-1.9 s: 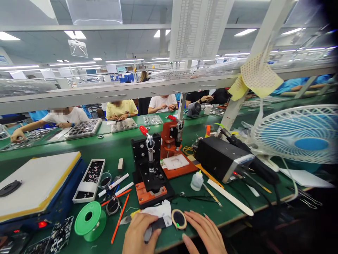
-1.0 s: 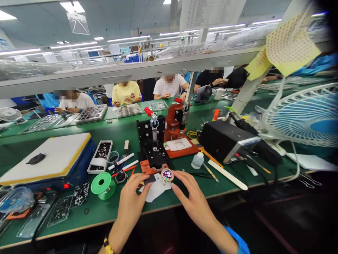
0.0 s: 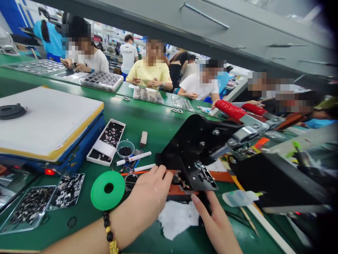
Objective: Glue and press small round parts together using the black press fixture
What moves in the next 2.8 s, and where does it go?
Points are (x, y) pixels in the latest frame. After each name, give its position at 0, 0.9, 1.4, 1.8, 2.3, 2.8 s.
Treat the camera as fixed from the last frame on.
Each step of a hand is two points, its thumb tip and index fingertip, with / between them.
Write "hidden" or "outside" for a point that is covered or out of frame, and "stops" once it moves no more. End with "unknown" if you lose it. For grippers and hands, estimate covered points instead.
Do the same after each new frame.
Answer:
round gold smartwatch with dark strap: (184, 185) (187, 189) (188, 190) (186, 189) (186, 189) (187, 191)
left hand: (160, 186)/(167, 182) (166, 182)/(171, 180) (164, 180)/(169, 180) (163, 180)/(168, 180) (163, 180)/(168, 182) (164, 184)/(171, 183)

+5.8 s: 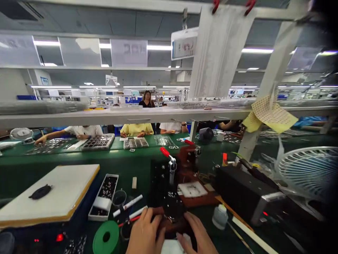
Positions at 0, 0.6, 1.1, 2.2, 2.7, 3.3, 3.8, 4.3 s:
left hand: (157, 227)/(162, 218) (158, 227)/(163, 214) (159, 229)/(164, 219) (160, 234)/(164, 232) (165, 236)/(161, 232) (165, 234)/(161, 223) (151, 221)/(154, 218) (153, 223)/(156, 214)
right hand: (182, 231)/(180, 215) (182, 239)/(182, 223) (183, 242)/(181, 223) (193, 209)/(194, 191) (165, 141)/(162, 136) (173, 132)/(163, 132) (185, 164)/(186, 188) (185, 180)/(192, 195)

